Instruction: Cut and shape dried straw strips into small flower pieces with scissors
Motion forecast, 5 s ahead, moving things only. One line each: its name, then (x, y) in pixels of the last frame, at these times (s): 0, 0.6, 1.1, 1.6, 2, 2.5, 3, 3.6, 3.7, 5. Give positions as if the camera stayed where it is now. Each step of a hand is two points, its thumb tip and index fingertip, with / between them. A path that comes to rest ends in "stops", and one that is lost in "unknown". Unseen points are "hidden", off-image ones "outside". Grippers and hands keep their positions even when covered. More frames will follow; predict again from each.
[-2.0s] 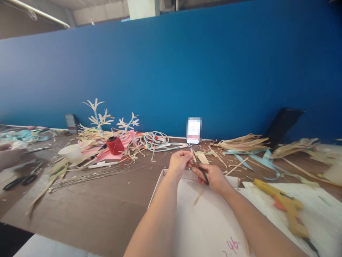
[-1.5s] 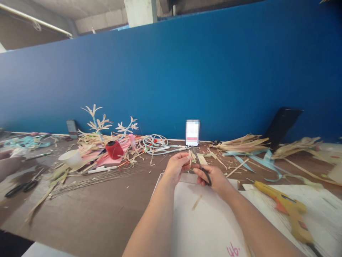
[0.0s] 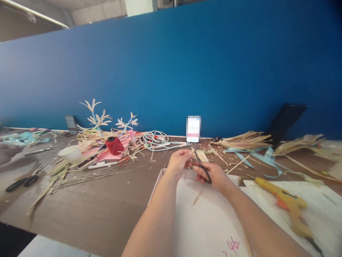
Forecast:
black-handled scissors: (202, 166) (202, 166) (215, 156) (219, 154) (219, 154) (219, 155) (215, 155) (202, 166) (202, 165) (214, 156)
short pale straw strip: (192, 152) (193, 153) (200, 160) (202, 162) (201, 163) (203, 161) (203, 161) (193, 151) (192, 151) (195, 153)
left hand: (195, 152)/(193, 153) (194, 151)/(192, 153) (204, 163)/(199, 155) (203, 161)/(205, 164) (204, 161)/(205, 163) (205, 160)/(201, 162) (203, 160)/(200, 163) (194, 151)/(193, 154) (194, 151)/(193, 154) (194, 154)/(194, 154)
right hand: (194, 168)/(190, 164) (194, 166)/(191, 164) (205, 159)/(204, 151) (208, 158)/(209, 147) (208, 158)/(210, 146) (208, 157)/(208, 146) (205, 159)/(206, 150) (196, 167)/(191, 163) (195, 167)/(190, 164) (209, 154)/(203, 153)

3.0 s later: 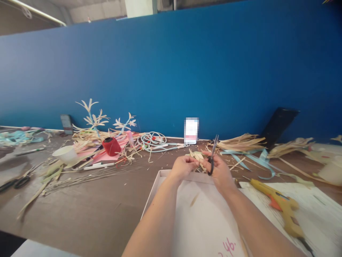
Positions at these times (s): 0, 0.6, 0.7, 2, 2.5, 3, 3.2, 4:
black-handled scissors: (212, 157) (199, 167) (199, 167) (211, 158) (215, 156) (216, 157) stops
short pale straw strip: (200, 163) (190, 152) (190, 152) (192, 155) (188, 189) stops
long straw strip: (244, 243) (244, 243) (244, 243) (244, 243) (244, 243) (227, 210) (220, 198) (203, 165)
left hand: (200, 162)/(198, 164) (192, 152)/(191, 155) (192, 152)/(190, 155) (192, 155)/(191, 155) (191, 184)/(193, 185) (251, 243)/(238, 234) (246, 247)/(236, 237) (204, 167)/(200, 169)
right hand: (202, 160)/(204, 152) (193, 168)/(188, 165) (193, 169)/(188, 166) (206, 156)/(200, 155) (210, 154)/(205, 154) (213, 153)/(207, 154) (212, 154)/(206, 155) (210, 157)/(206, 152)

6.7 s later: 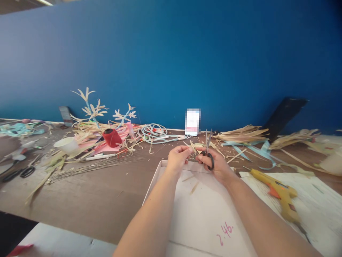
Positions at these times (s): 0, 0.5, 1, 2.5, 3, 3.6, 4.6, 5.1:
black-handled scissors: (207, 153) (199, 162) (198, 162) (198, 160) (198, 159) (198, 160) (201, 154) (210, 151)
long straw strip: (192, 148) (183, 143) (182, 143) (189, 146) (189, 147) (189, 147) (190, 151) hidden
left hand: (194, 149)/(191, 151) (185, 144)/(185, 145) (185, 144)/(184, 145) (190, 146)/(186, 146) (190, 148)/(189, 148) (188, 148)/(188, 148) (189, 147)/(188, 148) (192, 169)/(191, 168)
right hand: (199, 156)/(196, 149) (192, 164)/(187, 160) (192, 165)/(187, 161) (192, 163)/(188, 163) (191, 162)/(191, 166) (191, 163)/(190, 166) (195, 155)/(192, 155) (205, 148)/(200, 148)

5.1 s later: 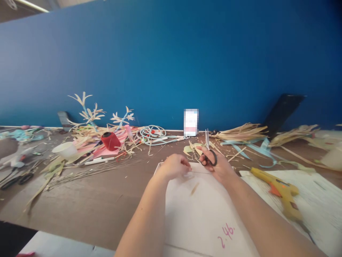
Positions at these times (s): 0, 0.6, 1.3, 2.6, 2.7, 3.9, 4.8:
left hand: (191, 170)/(190, 169) (190, 191)/(194, 190) (185, 182)/(188, 182) (181, 179)/(184, 180) (181, 180)/(184, 180) (198, 164)/(196, 166) (196, 165)/(195, 166)
right hand: (203, 148)/(198, 149) (203, 149)/(198, 150) (202, 149)/(199, 153) (201, 149)/(198, 152) (201, 149)/(198, 152) (197, 157)/(195, 147) (197, 158)/(194, 148)

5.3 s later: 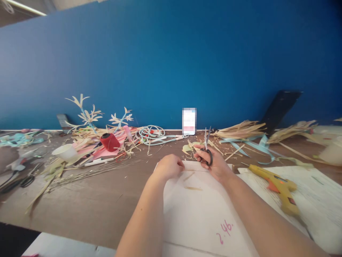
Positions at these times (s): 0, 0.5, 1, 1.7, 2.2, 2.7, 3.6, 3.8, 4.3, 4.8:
black-handled scissors: (207, 149) (206, 150) (206, 149) (203, 152) (202, 152) (204, 151) (195, 161) stops
long straw strip: (192, 158) (190, 157) (188, 156) (192, 159) (192, 160) (191, 158) (177, 142) (178, 143) stops
left hand: (182, 170)/(184, 171) (179, 170)/(183, 171) (183, 163)/(183, 164) (192, 159)/(192, 161) (191, 167)/(191, 165) (190, 166)/(190, 164) (178, 143)/(178, 145) stops
right hand: (198, 151)/(196, 146) (198, 151)/(195, 146) (197, 152)/(195, 145) (194, 156)/(192, 147) (194, 157)/(192, 148) (194, 154)/(193, 147) (188, 163)/(184, 159) (188, 166)/(184, 161) stops

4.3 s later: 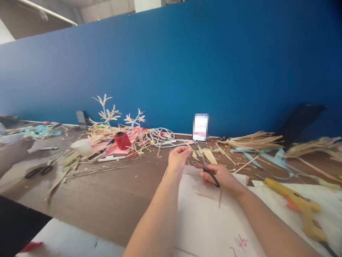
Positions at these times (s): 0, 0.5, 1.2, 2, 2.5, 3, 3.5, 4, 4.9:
black-handled scissors: (207, 169) (206, 169) (206, 169) (205, 170) (205, 169) (225, 155) (225, 156) (230, 154) (230, 155)
long straw strip: (191, 148) (191, 149) (191, 149) (191, 150) (191, 150) (204, 166) hidden hidden hidden
left hand: (192, 149)/(191, 150) (193, 149)/(191, 150) (192, 149)/(192, 150) (192, 149)/(191, 150) (193, 149)/(192, 150) (202, 171)/(203, 170) (213, 189)/(217, 194) (212, 195)/(214, 198) (197, 157)/(198, 159)
right hand: (200, 172)/(195, 167) (199, 172)/(195, 167) (198, 172)/(194, 166) (198, 172)/(195, 167) (199, 172)/(195, 166) (219, 152)/(213, 151) (220, 152)/(213, 153) (225, 151)/(218, 150) (225, 151)/(217, 150)

